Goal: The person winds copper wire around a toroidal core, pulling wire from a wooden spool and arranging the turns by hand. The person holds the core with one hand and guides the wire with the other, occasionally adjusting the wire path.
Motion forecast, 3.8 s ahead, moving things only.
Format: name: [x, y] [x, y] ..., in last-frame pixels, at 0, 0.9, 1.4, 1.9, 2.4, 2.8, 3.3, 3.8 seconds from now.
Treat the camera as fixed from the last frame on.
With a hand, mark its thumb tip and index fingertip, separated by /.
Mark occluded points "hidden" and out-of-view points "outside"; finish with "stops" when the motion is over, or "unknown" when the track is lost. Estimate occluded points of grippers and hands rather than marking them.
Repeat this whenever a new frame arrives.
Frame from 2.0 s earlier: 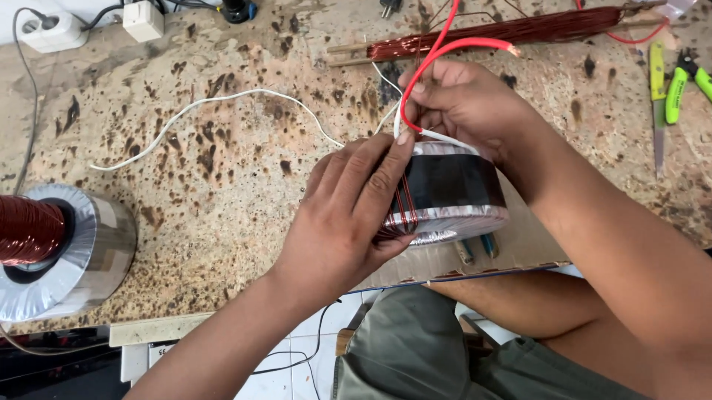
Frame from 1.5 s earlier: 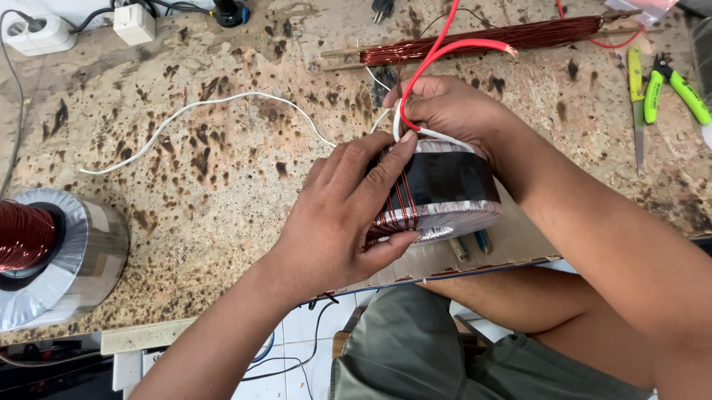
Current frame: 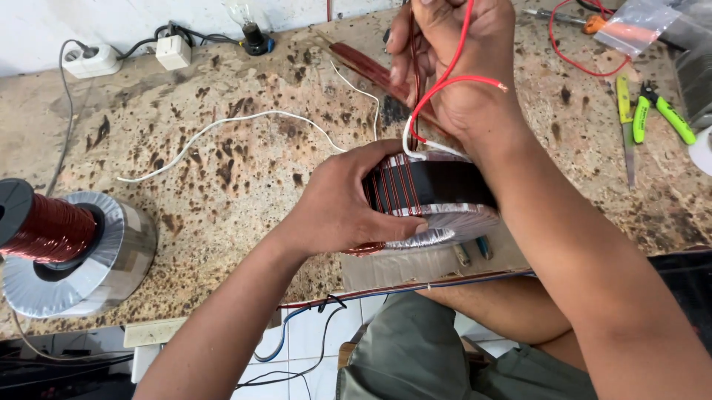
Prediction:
toroidal core with black tape and red leads: [423, 198] [419, 207] [413, 200] [414, 200] [407, 203] [427, 201] [434, 196] [428, 195]
loose strand of copper wire: [415, 61] [450, 119] [447, 108] [447, 109] [494, 164] [504, 263] [511, 255] [580, 158]
left hand: [423, 226]/[420, 162] [419, 230]/[410, 155] [419, 225]/[405, 148] [418, 226]/[407, 146] [422, 222]/[407, 148] [432, 230]/[410, 151] [437, 228]/[429, 147] [434, 225]/[419, 144]
right hand: outside/[408, 29] [420, 124]/[420, 122] [416, 126]/[414, 136] [416, 133]/[423, 135] [442, 205]/[421, 205] [495, 286]/[456, 297] [507, 273]/[477, 304] [593, 182]/[554, 226]

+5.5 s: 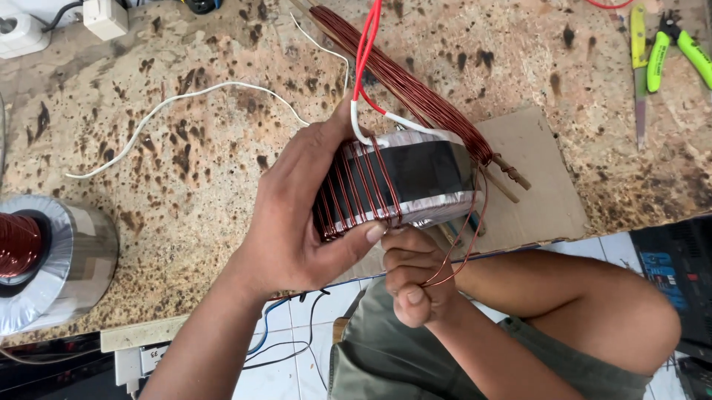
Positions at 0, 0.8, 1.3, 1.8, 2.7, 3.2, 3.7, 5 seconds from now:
toroidal core with black tape and red leads: [395, 183] [393, 196] [386, 194] [385, 197] [405, 189] [409, 190] [415, 188] [403, 213]
loose strand of copper wire: [447, 270] [443, 273] [446, 272] [447, 274] [447, 275] [444, 273] [425, 277] outside
left hand: [385, 227]/[350, 114] [378, 237]/[334, 221] [378, 238]/[328, 198] [371, 243]/[335, 203] [408, 236]/[397, 137] [416, 226]/[404, 140] [403, 241]/[396, 142] [409, 228]/[394, 134]
right hand: [408, 288]/[406, 291] [401, 288]/[377, 274] [399, 289]/[374, 271] [402, 287]/[379, 262] [396, 284]/[395, 288] [395, 284]/[386, 286] [439, 335]/[410, 265] unknown

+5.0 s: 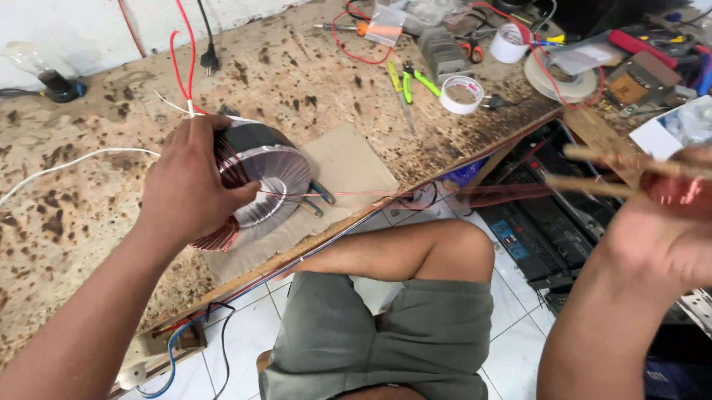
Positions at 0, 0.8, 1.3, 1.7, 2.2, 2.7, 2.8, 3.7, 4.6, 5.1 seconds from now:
toroidal core with black tape and red leads: [249, 180] [238, 178] [249, 181] [241, 173] [224, 171] [227, 163] [227, 164] [223, 167] [228, 164] [230, 158]
wooden shuttle wound with copper wire: [673, 183] [368, 299] [286, 247] [235, 177] [272, 87] [230, 82] [227, 67] stops
loose strand of copper wire: [434, 193] [313, 265] [279, 292] [279, 292] [279, 292] [262, 122] [258, 87] [195, 113] [208, 114] [231, 123]
left hand: [256, 189]/[226, 129] [245, 180]/[210, 125] [258, 200]/[234, 138] [246, 204]/[224, 141] [224, 199]/[189, 134] [233, 192]/[192, 123] [229, 191]/[191, 125] [236, 197]/[197, 126] [237, 194]/[212, 134] [236, 189]/[205, 137]
right hand: outside [413, 378]/[397, 355] [306, 224]/[307, 221] [230, 122]/[234, 139] [266, 80]/[271, 81] [226, 68]/[224, 90] [230, 54]/[225, 86] [200, 125]/[201, 134] [211, 123]/[212, 123] [198, 73]/[197, 66]

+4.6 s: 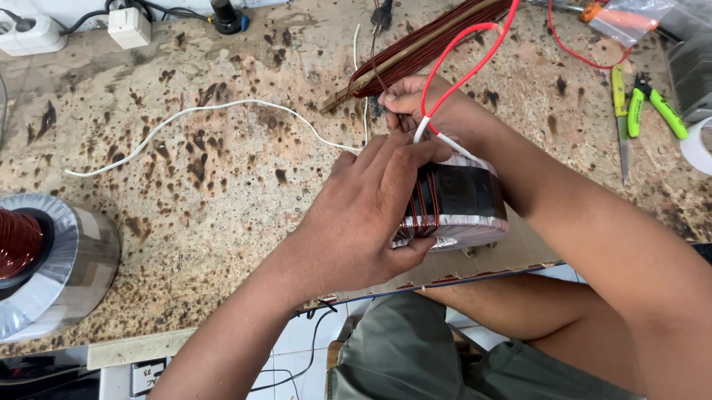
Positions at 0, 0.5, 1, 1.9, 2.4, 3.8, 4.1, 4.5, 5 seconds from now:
toroidal core with black tape and red leads: [442, 200] [446, 192] [447, 188] [449, 192] [447, 197] [441, 254] [447, 259] [442, 247] [446, 241]
loose strand of copper wire: [384, 89] [403, 105] [381, 30] [424, 88] [467, 36] [480, 114] [481, 127] [467, 117] [467, 118]
left hand: [433, 237]/[441, 156] [436, 232]/[428, 157] [439, 224]/[416, 154] [459, 211]/[425, 166] [446, 232]/[422, 170] [449, 287]/[437, 205] [455, 293]/[443, 213] [450, 283]/[437, 198] [441, 279]/[428, 192]
right hand: [384, 103]/[386, 102] [382, 31]/[387, 23] [381, 10]/[374, 21] outside outside [457, 148]/[487, 118] [488, 162]/[519, 120] [466, 161]/[467, 144] [454, 152]/[448, 162]

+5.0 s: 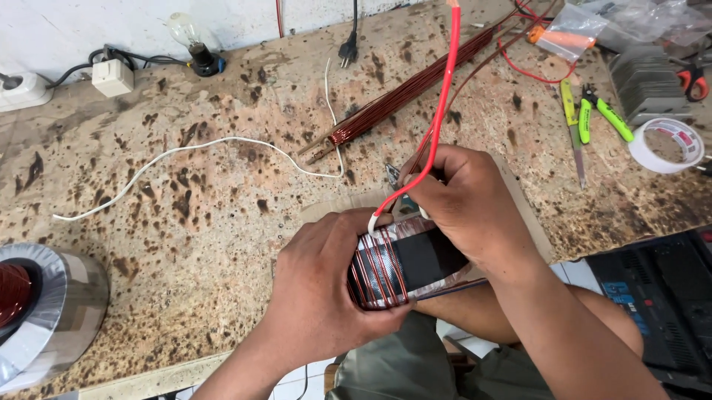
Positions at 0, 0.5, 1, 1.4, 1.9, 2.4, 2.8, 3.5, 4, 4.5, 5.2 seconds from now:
toroidal core with black tape and red leads: [404, 261] [400, 258] [397, 255] [401, 260] [407, 266] [401, 267] [399, 273] [381, 251] [385, 256] [357, 218] [367, 228]
loose strand of copper wire: [425, 144] [417, 141] [432, 107] [418, 128] [419, 125] [417, 146] [441, 156] [449, 169] [396, 144] [363, 128] [496, 290]
left hand: [403, 297]/[383, 219] [405, 297]/[380, 219] [397, 297]/[377, 215] [401, 302]/[380, 221] [407, 305]/[388, 227] [405, 303]/[387, 224] [412, 300]/[391, 232] [400, 339]/[342, 227] [398, 286]/[372, 206] [374, 245]/[346, 175] [382, 258]/[348, 186]
right hand: [409, 179]/[404, 188] [408, 164]/[400, 127] [418, 128]/[408, 127] [402, 133]/[457, 95] [415, 160]/[405, 98] [394, 171]/[409, 168] [427, 173]/[443, 141] [449, 194]/[428, 187] [396, 166]/[375, 182] [370, 120]/[353, 133] [467, 311]/[443, 334]

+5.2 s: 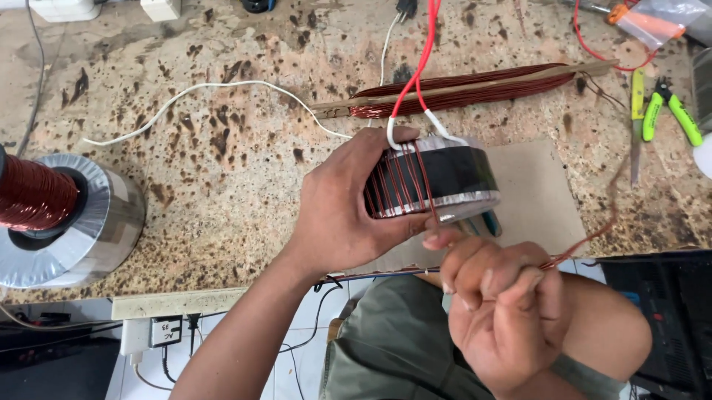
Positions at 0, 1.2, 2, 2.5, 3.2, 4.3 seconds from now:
toroidal core with black tape and red leads: [425, 183] [437, 173] [451, 180] [468, 182] [464, 183] [445, 184]
loose strand of copper wire: [551, 263] [496, 265] [486, 280] [504, 280] stops
blue-handled pliers: [481, 223] [481, 223] [481, 223] [481, 223] hidden [499, 224]
left hand: [436, 216]/[412, 138] [450, 197]/[428, 122] [468, 208]/[446, 131] [482, 204]/[451, 138] [482, 211]/[475, 132] [456, 207]/[429, 129]
right hand: [520, 278]/[490, 297] [451, 256]/[432, 263] [442, 286]/[458, 251] [481, 233]/[515, 181] [463, 212]/[516, 162] [483, 219]/[494, 202]

